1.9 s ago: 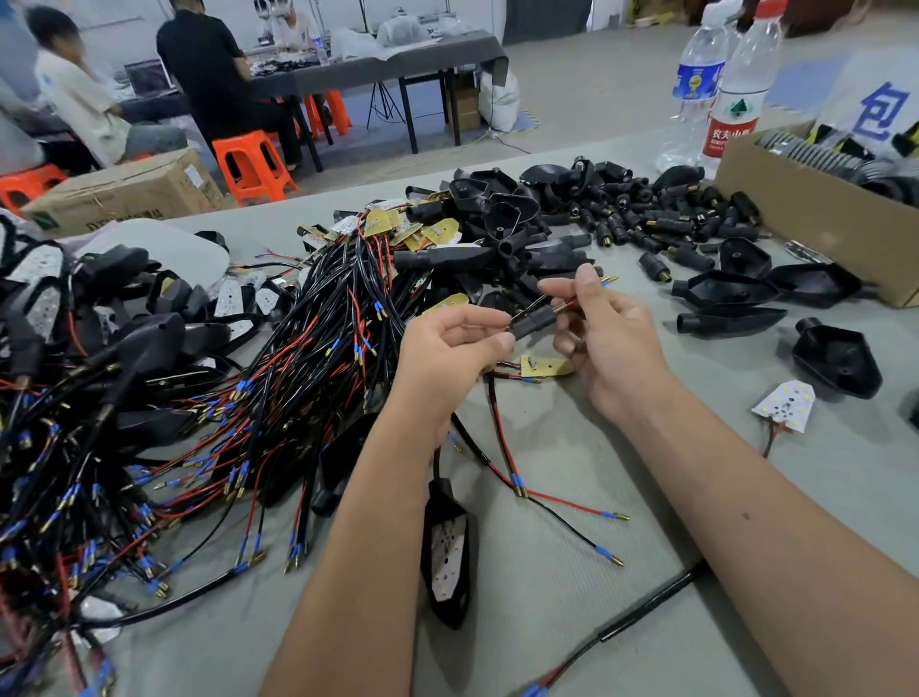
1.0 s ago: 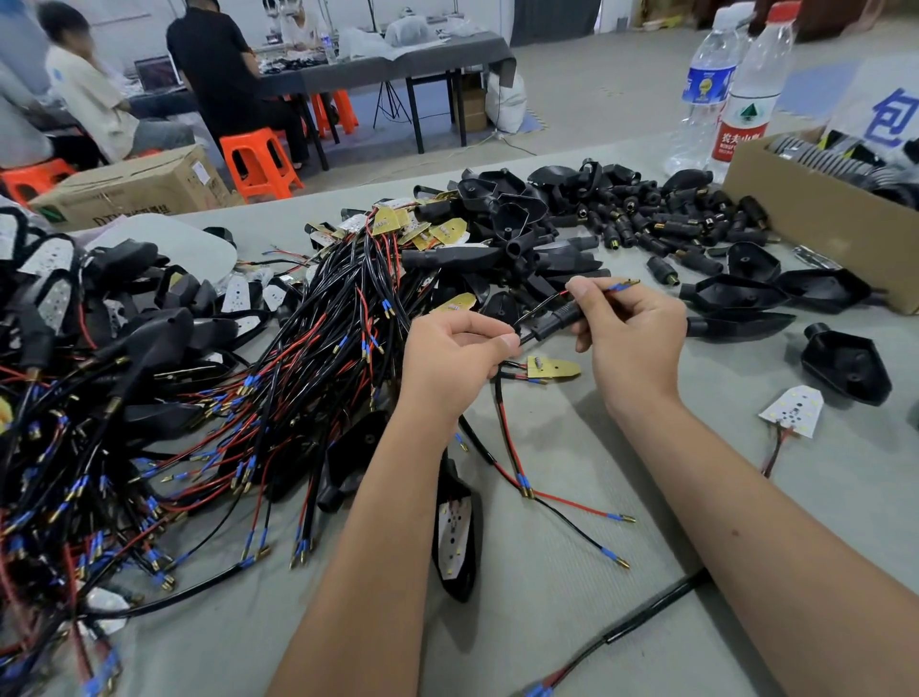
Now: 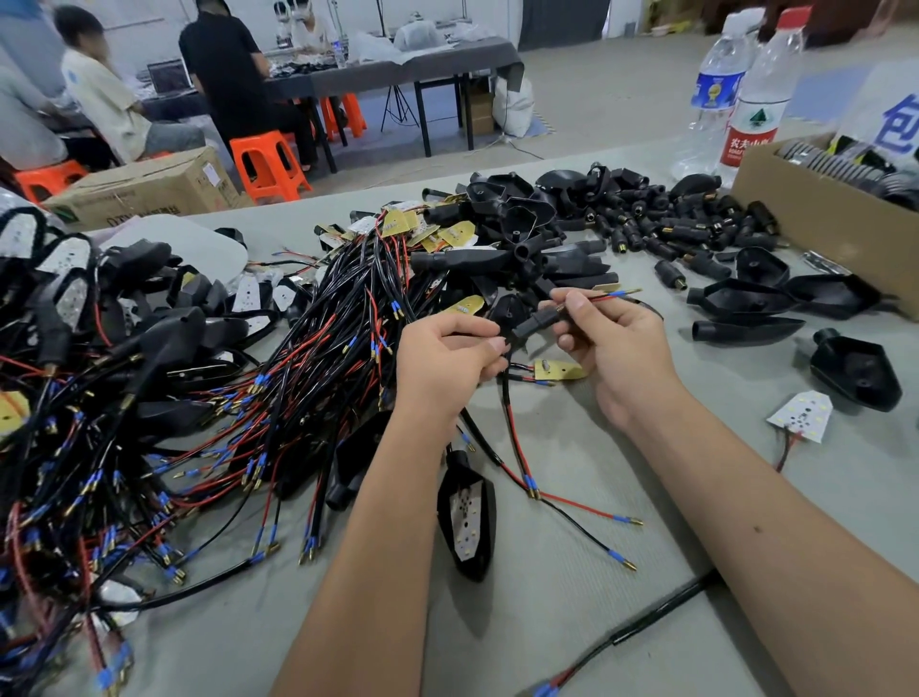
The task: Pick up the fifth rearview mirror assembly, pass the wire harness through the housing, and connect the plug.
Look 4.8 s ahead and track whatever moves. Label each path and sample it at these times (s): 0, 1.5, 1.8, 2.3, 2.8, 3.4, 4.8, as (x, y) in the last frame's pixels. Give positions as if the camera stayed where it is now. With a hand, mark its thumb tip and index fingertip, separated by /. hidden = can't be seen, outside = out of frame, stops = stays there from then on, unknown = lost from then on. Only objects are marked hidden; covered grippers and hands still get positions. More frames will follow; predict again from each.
black mirror housing with white LED board and cable: (467, 517) (493, 438) (478, 415) (523, 432) (484, 387) (498, 359) (498, 373)
black cylindrical stem plug: (534, 325) (536, 334) (532, 332) (552, 342) (537, 321) (546, 318) (537, 328)
left hand: (492, 349)/(496, 337) (523, 343)/(526, 357) (512, 342)/(518, 357) (541, 363)/(533, 366) (509, 336)/(510, 339) (515, 352)/(518, 334) (520, 338)/(519, 341)
right hand: (567, 301)/(552, 299) (587, 288)/(573, 299) (600, 278)/(585, 288) (612, 276)/(597, 281) (556, 303)/(540, 301) (572, 285)/(559, 303) (567, 288)/(540, 317)

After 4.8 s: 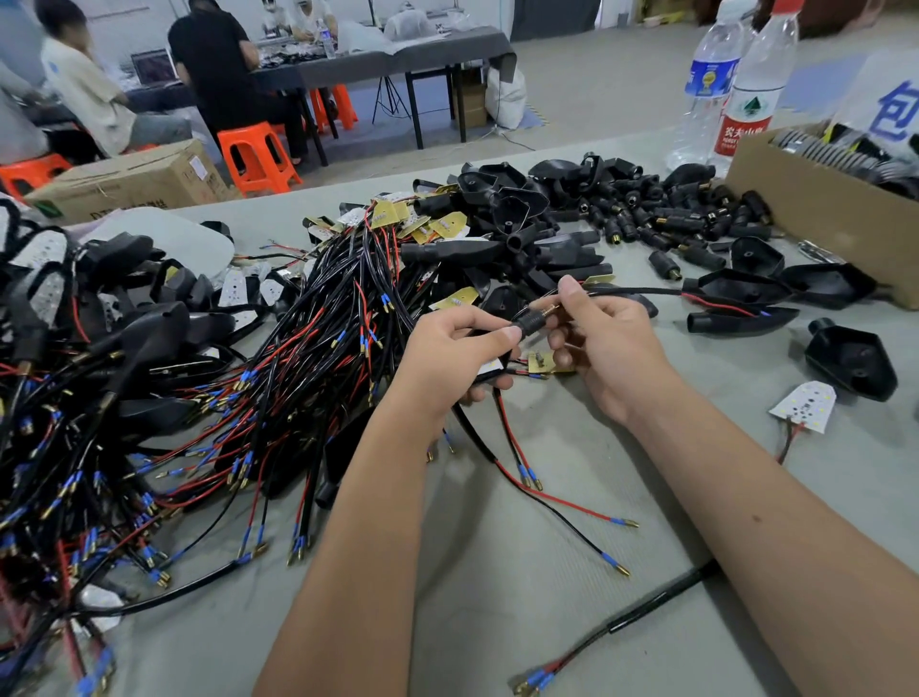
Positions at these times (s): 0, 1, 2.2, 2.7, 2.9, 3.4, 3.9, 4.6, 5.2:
black mirror housing with white LED board and cable: (491, 366) (491, 346) (500, 326) (499, 330) (486, 312) (500, 335) (489, 323) (482, 311) (476, 331)
black cylindrical stem plug: (530, 320) (534, 318) (556, 304) (551, 303) (530, 287) hidden hidden (530, 280) (530, 307)
left hand: (513, 331)/(512, 334) (510, 356)/(505, 343) (485, 336)/(499, 327) (481, 348)/(489, 329) (472, 327)/(477, 311) (471, 341)/(487, 313) (465, 327)/(487, 311) (459, 330)/(465, 306) (450, 341)/(455, 320)
right hand: (561, 279)/(533, 310) (556, 292)/(553, 307) (577, 278)/(560, 296) (572, 280)/(557, 298) (544, 296)/(560, 318) (494, 347)/(504, 325) (496, 324)/(489, 321) (593, 267)/(563, 284) (593, 272)/(578, 278)

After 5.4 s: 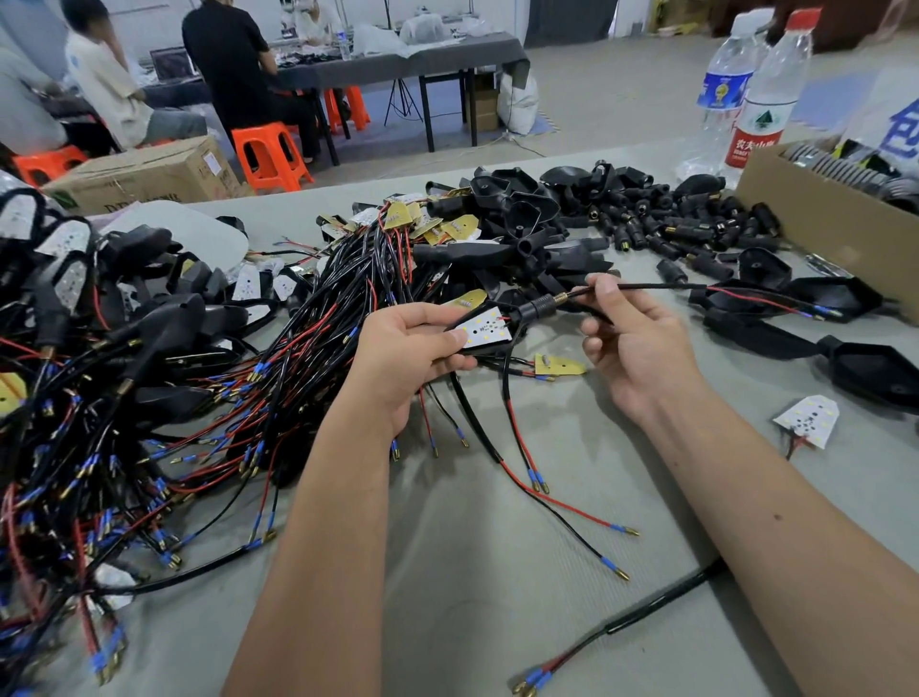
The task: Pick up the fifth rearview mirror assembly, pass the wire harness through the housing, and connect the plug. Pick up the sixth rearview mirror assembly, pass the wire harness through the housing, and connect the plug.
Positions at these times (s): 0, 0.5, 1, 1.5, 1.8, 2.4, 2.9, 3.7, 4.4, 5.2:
black mirror housing with white LED board and cable: (485, 329) (420, 282) (462, 207) (220, 239) (87, 279) (139, 282) stops
black cylindrical stem plug: (537, 309) (474, 284) (493, 269) (214, 285) (184, 299) (126, 324) stops
black mirror housing shell: hidden hidden hidden hidden hidden hidden (533, 299) (361, 290) (445, 308) (473, 330)
red and black wire harness with LED board: hidden hidden hidden hidden hidden hidden hidden (435, 256) (557, 183) (600, 259)
left hand: (460, 340)/(465, 321) (391, 275)/(393, 268) (373, 245)/(413, 254) (153, 363)/(173, 369) (23, 431)/(32, 411) (358, 319)/(372, 305) (512, 301)/(508, 310) (351, 327)/(359, 307) (447, 313)/(469, 313) (442, 352)/(481, 321)
right hand: (593, 281)/(580, 285) (533, 295)/(554, 368) (481, 282)/(496, 290) (185, 289)/(218, 271) (96, 398)/(70, 326) (456, 268)/(468, 263) (517, 274)/(522, 279) (447, 267)/(452, 304) (542, 166)/(529, 173) (532, 277)/(524, 281)

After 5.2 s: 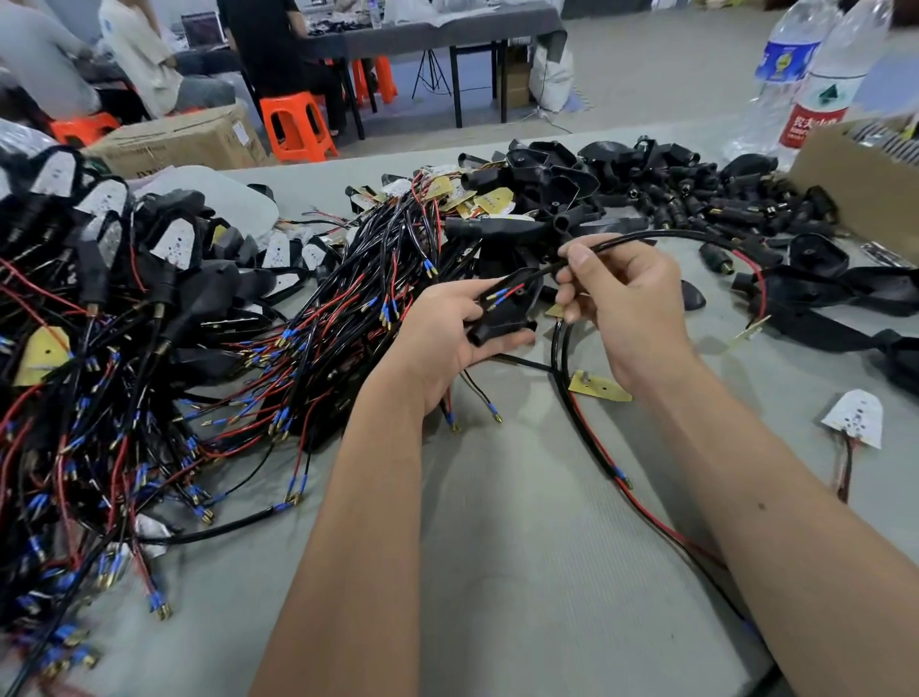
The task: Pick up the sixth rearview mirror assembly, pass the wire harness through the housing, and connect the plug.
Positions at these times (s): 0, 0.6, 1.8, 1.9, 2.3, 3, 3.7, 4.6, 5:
black mirror housing shell: (505, 306) (522, 296) (618, 272) (592, 287) (597, 285) (587, 276) (575, 289) (639, 318) (663, 330)
red and black wire harness with LED board: (646, 236) (601, 255) (539, 344) (535, 383) (503, 392) (495, 389) (489, 415) (460, 317) (455, 289)
left hand: (472, 327)/(514, 298) (510, 305)/(517, 279) (526, 354)/(527, 358) (550, 341)/(547, 353) (528, 373)/(532, 387) (518, 347)/(529, 376) (563, 321)/(564, 329) (396, 318)/(393, 315) (398, 287)/(391, 272)
right hand: (571, 252)/(562, 257) (529, 292)/(530, 298) (617, 233)/(580, 276) (584, 248)/(560, 289) (568, 261)/(587, 277) (598, 225)/(574, 266) (576, 262)/(571, 284) (658, 285)/(702, 270) (473, 328)/(477, 277)

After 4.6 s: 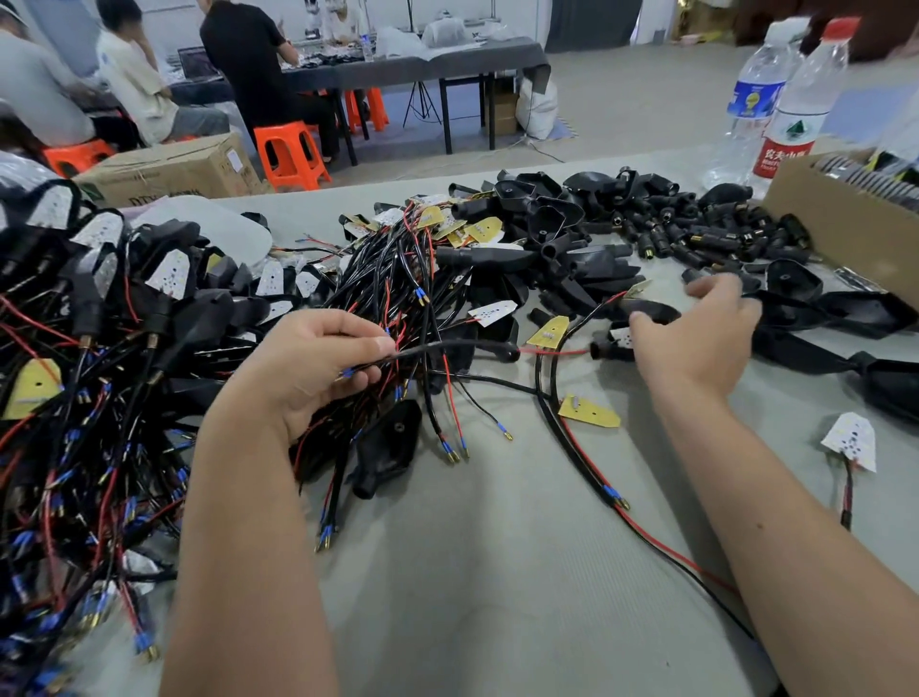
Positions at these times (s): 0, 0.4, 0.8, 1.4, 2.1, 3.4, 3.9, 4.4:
black mirror housing shell: (626, 342) (650, 354) (654, 354) (642, 360) (569, 353) (589, 395) (629, 410) (612, 397)
red and black wire harness with LED board: (452, 345) (447, 318) (455, 327) (445, 323) (445, 330) (443, 334) (464, 344) (466, 345)
left hand: (389, 346)/(386, 343) (391, 317)/(384, 302) (413, 319)/(409, 295) (307, 263)/(317, 281) (352, 287)/(355, 292) (326, 282)/(326, 282) (347, 289)/(348, 288) (334, 290)/(334, 284)
right hand: (643, 311)/(685, 296) (465, 355)/(469, 305) (475, 360)/(483, 344) (506, 350)/(518, 349) (512, 360)/(525, 356) (523, 372)/(546, 379) (554, 385)/(565, 395) (574, 367)/(574, 373)

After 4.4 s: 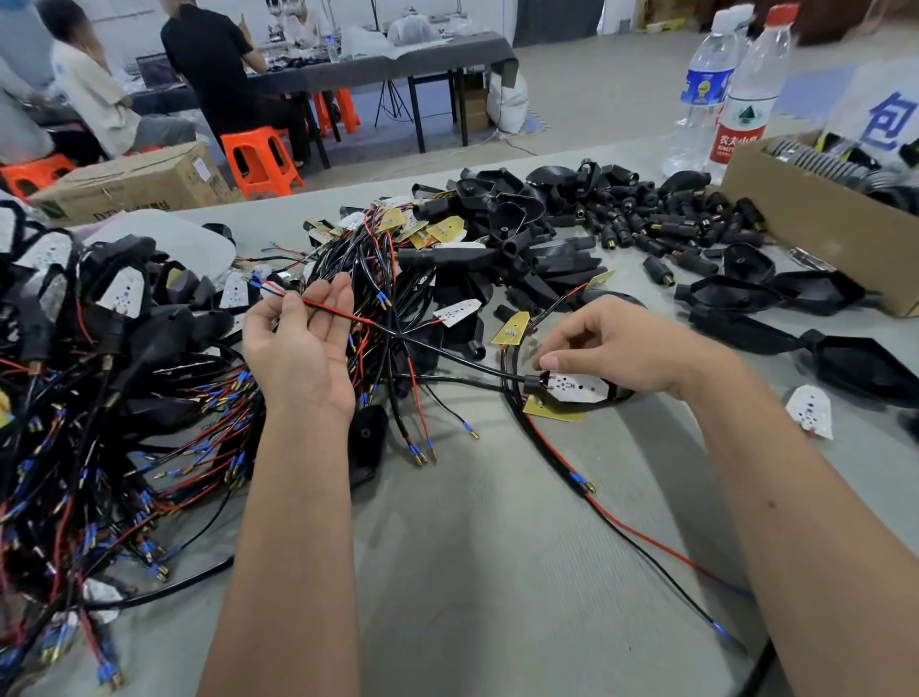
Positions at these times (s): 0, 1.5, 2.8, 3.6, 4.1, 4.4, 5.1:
black mirror housing shell: (583, 388) (576, 349) (581, 402) (576, 413) (575, 420) (569, 445) (578, 440)
red and black wire harness with LED board: (428, 346) (433, 320) (508, 350) (509, 312) (496, 377) (483, 355) (493, 375)
black cylindrical stem plug: hidden hidden hidden (632, 248) (591, 370) (581, 343) (560, 287)
left hand: (292, 299)/(291, 293) (292, 286)/(318, 269) (499, 236)/(515, 249) (574, 335)/(575, 351) (469, 278)/(497, 278) (448, 252)/(476, 253) (502, 325)/(506, 330)
right hand: (537, 362)/(537, 368) (559, 339)/(579, 334) (569, 361)/(634, 397) (627, 262)/(600, 251) (550, 428)/(538, 391) (542, 435)/(574, 436) (550, 281)/(555, 263)

